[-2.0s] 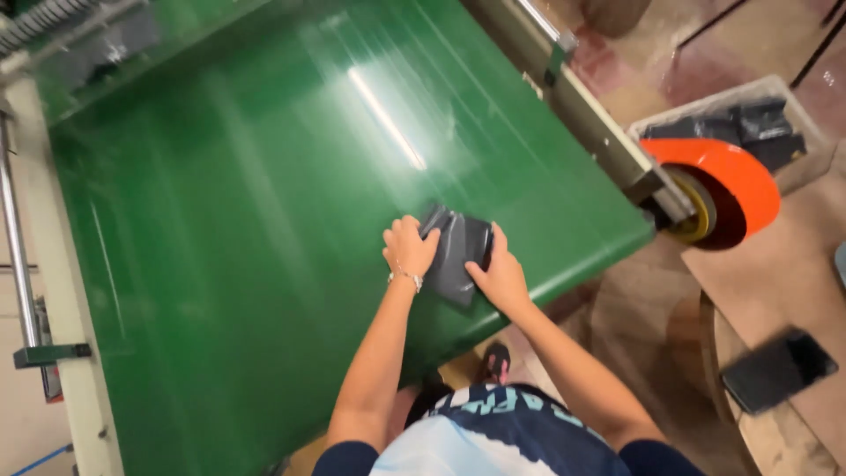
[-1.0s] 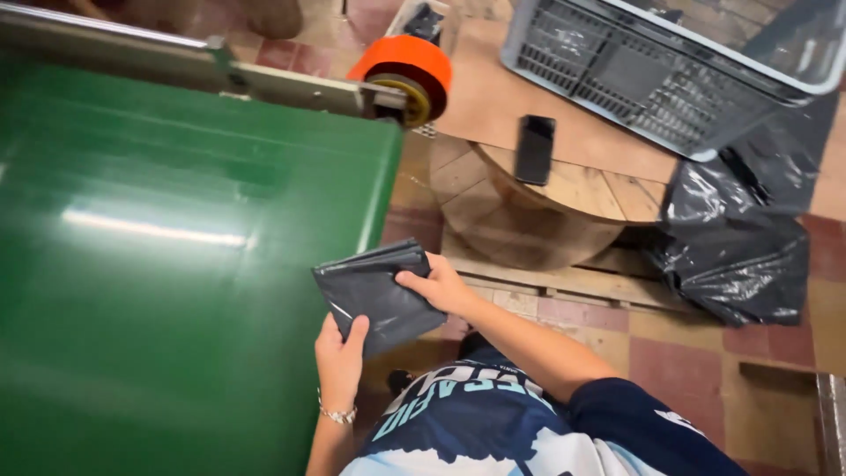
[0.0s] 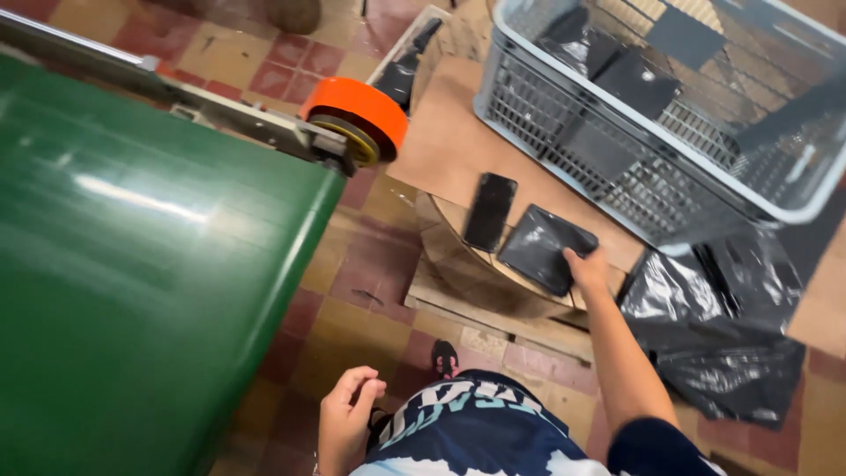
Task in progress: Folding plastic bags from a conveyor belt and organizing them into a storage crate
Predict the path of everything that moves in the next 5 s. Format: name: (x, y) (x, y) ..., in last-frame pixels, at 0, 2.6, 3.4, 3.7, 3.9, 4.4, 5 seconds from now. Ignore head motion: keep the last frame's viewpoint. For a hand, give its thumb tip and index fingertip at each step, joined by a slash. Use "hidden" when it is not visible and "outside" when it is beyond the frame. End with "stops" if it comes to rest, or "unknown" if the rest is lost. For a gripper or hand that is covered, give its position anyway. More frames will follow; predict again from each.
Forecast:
folded black plastic bag bundle: (546, 249) hidden hidden hidden (447, 267) stops
black plastic bag: hidden hidden outside outside outside outside (12, 345)
left hand: (373, 383)/(378, 378) outside outside (188, 443)/(179, 429) (211, 415)/(169, 399) (243, 396)/(192, 368) (239, 389)/(235, 384)
right hand: (567, 249)/(588, 248) (358, 429)/(346, 404) (177, 329)/(171, 304) (215, 295)/(210, 270) (214, 279)/(214, 252) (213, 241)/(227, 208) (277, 279)/(294, 255)

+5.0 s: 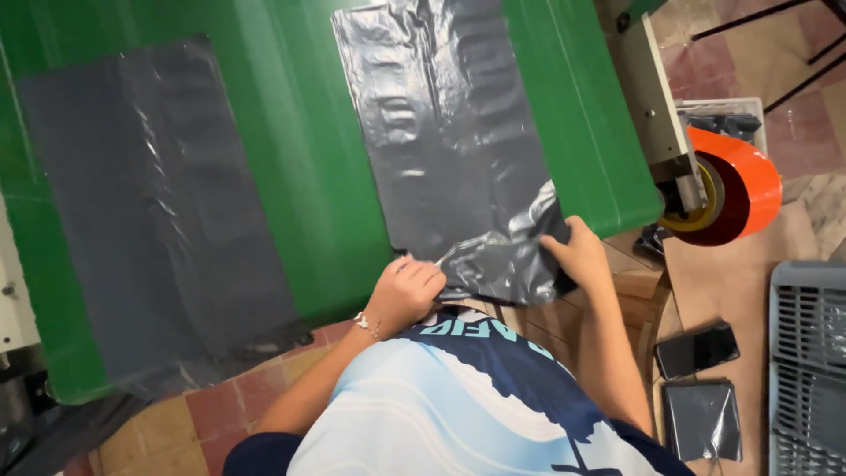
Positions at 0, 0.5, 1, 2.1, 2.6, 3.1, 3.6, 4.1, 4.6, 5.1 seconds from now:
black plastic bag: (449, 148) (443, 142) (427, 127) (439, 168) (432, 173) (437, 183) (472, 180) (465, 185) stops
black plastic bag: (161, 218) (161, 218) (161, 218) (161, 218) (161, 218) (161, 218) (161, 218) (161, 218) (161, 243) (136, 192)
left hand: (445, 287)/(443, 278) (368, 119)/(357, 112) (348, 83)/(338, 80) (349, 172)/(328, 160) (428, 201)/(397, 155) (403, 241)/(397, 236) (441, 171)/(423, 176) (387, 198)/(371, 198) (93, 388)/(124, 399) outside
right hand: (538, 238)/(561, 230) (564, 74)/(540, 119) (458, 53)/(471, 18) (506, 189)/(501, 185) (428, 182)/(442, 132) (419, 242)/(406, 208) (492, 194)/(482, 189) (516, 234)/(505, 234) (300, 336)/(246, 346) (243, 253)/(233, 250)

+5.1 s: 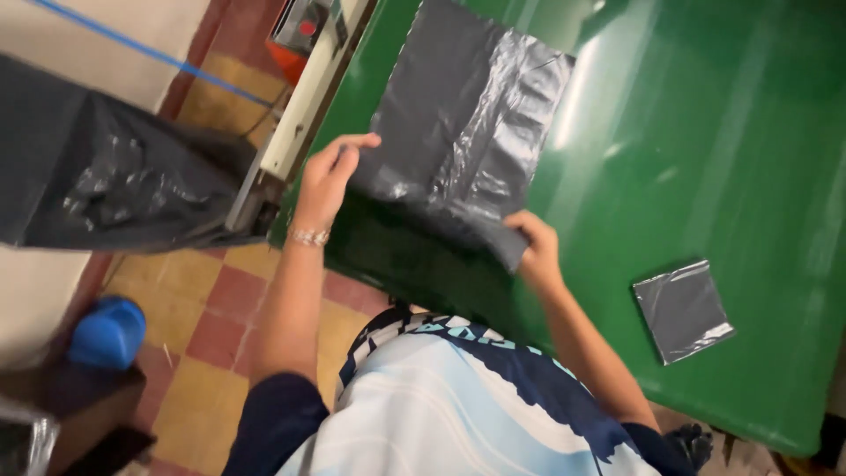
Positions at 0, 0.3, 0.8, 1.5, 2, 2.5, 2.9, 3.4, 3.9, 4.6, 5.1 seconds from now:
black plastic bag: (463, 132) (480, 107) (479, 105) (457, 118) (457, 131) (461, 142) (452, 145) (450, 127) (472, 152) (470, 167) (635, 282)
left hand: (356, 146)/(375, 144) (434, 30)/(434, 24) (476, 68)/(473, 31) (367, 35)/(417, 68) (443, 108)/(444, 71) (432, 104)/(445, 68) (423, 92)/(416, 74) (397, 140)/(389, 117) (414, 209)/(406, 204) (458, 148)/(443, 130) (616, 261)/(604, 243)
right hand: (503, 235)/(501, 228) (555, 105)/(561, 105) (548, 77)/(582, 46) (521, 153)/(519, 148) (476, 153)/(485, 133) (515, 138)/(526, 115) (524, 142)/(531, 135) (508, 142)/(522, 118) (421, 208)/(421, 186) (475, 191)/(472, 186) (650, 302)/(694, 296)

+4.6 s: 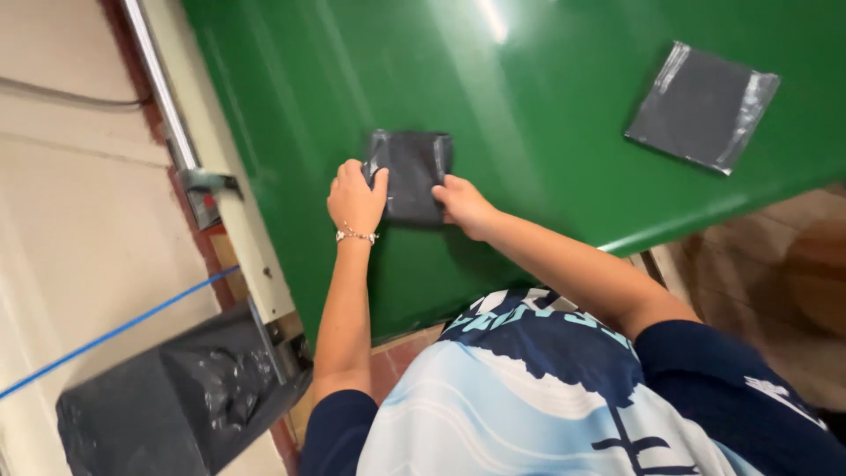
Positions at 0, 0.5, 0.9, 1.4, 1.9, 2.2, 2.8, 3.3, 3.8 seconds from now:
black plastic bag: (702, 107) (702, 107) (696, 116) (679, 131) (804, 197) (799, 273) outside outside outside
black plastic bag: (408, 176) (611, 151) (705, 102) (689, 120) (820, 193) (813, 276) outside outside outside
left hand: (384, 174)/(362, 173) (579, 149)/(555, 144) (678, 75)/(645, 83) (669, 96)/(632, 92) (782, 201)/(800, 172) outside/(841, 170) outside outside outside
right hand: (430, 190)/(425, 186) (647, 153)/(686, 107) (751, 97)/(787, 54) (732, 111)/(759, 62) (822, 210)/(839, 147) outside outside outside outside

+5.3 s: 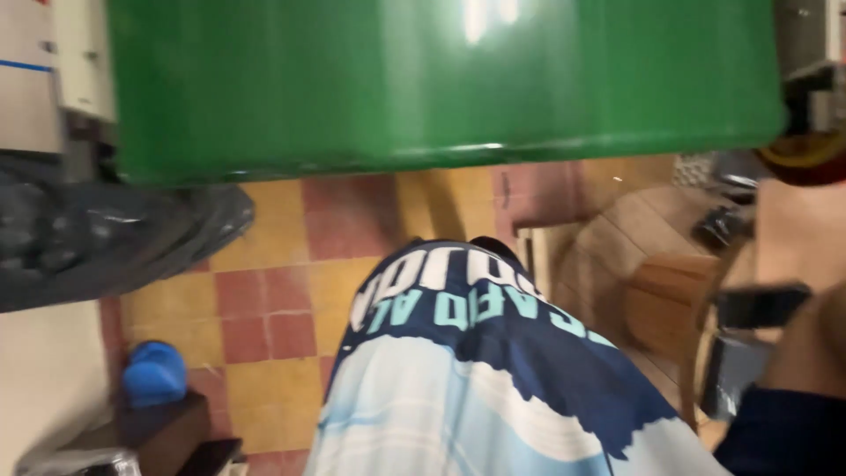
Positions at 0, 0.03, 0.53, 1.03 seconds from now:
left hand: (348, 216)/(359, 197) (322, 213)/(333, 195) (293, 205)/(301, 189) (391, 230)/(397, 206)
right hand: (783, 230)/(758, 215) (783, 230)/(758, 215) (741, 148)/(729, 141) (821, 218)/(824, 193)

